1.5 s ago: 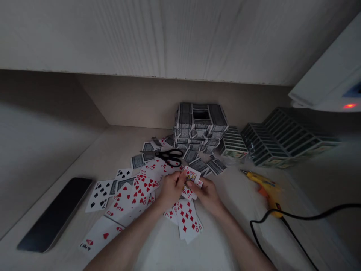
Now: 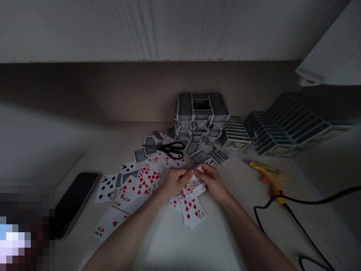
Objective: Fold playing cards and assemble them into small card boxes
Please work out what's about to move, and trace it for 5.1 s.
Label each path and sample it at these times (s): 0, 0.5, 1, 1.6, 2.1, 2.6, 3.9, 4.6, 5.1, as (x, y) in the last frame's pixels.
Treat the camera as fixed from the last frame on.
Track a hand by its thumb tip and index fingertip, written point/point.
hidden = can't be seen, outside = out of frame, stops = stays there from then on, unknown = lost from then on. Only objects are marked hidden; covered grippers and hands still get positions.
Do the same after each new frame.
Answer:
right hand: (194, 172)/(195, 173) (196, 170)/(197, 172) (195, 172)/(199, 177) (195, 170)/(199, 175) (193, 172)/(197, 178) (193, 172)/(198, 179) (192, 172)/(199, 179) (194, 170)/(196, 180) (193, 171)/(196, 181)

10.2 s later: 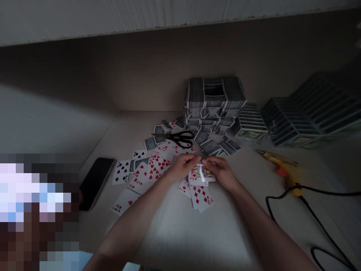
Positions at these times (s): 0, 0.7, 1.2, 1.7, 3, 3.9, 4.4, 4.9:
jack of diamonds folded together with a second card: (201, 172) (201, 161) (201, 157) (204, 151) (204, 155) (199, 158) stops
left hand: (201, 159)/(191, 168) (196, 152)/(193, 160) (199, 152)/(197, 154) (197, 151)/(196, 152) (198, 154)/(196, 152) (194, 156)/(194, 154) (193, 151)/(196, 150) (200, 155)/(197, 158)
right hand: (203, 162)/(205, 169) (208, 154)/(206, 159) (207, 155)/(209, 159) (210, 152)/(210, 154) (209, 155)/(210, 161) (205, 163)/(205, 170) (207, 156)/(208, 163) (205, 158)/(202, 160)

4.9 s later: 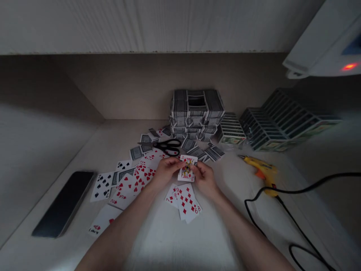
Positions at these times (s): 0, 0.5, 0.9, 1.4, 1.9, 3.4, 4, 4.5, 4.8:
jack of diamonds folded together with a second card: (187, 168) (186, 169) (188, 168) (189, 168) (194, 179) (189, 169) (189, 169) (186, 163) (187, 167)
left hand: (186, 164)/(183, 167) (182, 161)/(181, 170) (183, 161)/(181, 173) (187, 165)/(180, 176) (193, 175)/(185, 185) (189, 167)/(185, 166) (187, 164)/(185, 163) (183, 161)/(181, 156) (183, 161)/(183, 156)
right hand: (190, 166)/(188, 169) (190, 166)/(189, 173) (194, 162)/(192, 171) (195, 161)/(194, 172) (190, 167)/(194, 173) (193, 162)/(192, 156) (193, 162)/(192, 163) stops

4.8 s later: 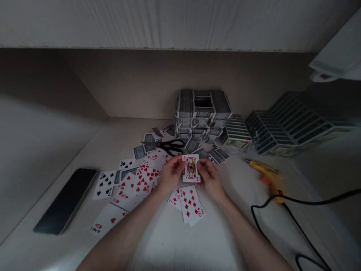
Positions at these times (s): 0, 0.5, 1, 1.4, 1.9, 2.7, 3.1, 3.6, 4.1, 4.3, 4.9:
jack of diamonds folded together with a second card: (191, 169) (191, 168) (191, 171) (189, 173) (190, 175) (189, 178) stops
left hand: (187, 162)/(187, 157) (187, 163)/(187, 153) (187, 163)/(189, 158) (185, 164)/(187, 164) (185, 165)/(186, 167) (182, 167)/(185, 168) stops
right hand: (198, 164)/(195, 164) (199, 164)/(196, 160) (198, 164)/(197, 163) (196, 167)/(195, 166) (196, 167)/(195, 165) (195, 169)/(196, 168) (194, 170)/(193, 168) (195, 169)/(196, 169) (195, 170)/(197, 172) (195, 170)/(196, 172) (199, 167)/(194, 167)

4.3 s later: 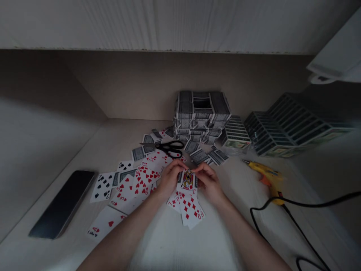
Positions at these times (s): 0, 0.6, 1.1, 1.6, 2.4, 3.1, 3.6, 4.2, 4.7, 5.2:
right hand: (194, 172)/(196, 175) (199, 169)/(193, 169) (192, 171)/(194, 188) (193, 170)/(197, 185) (191, 171)/(195, 184) (191, 171)/(197, 184) (190, 172)/(192, 183) stops

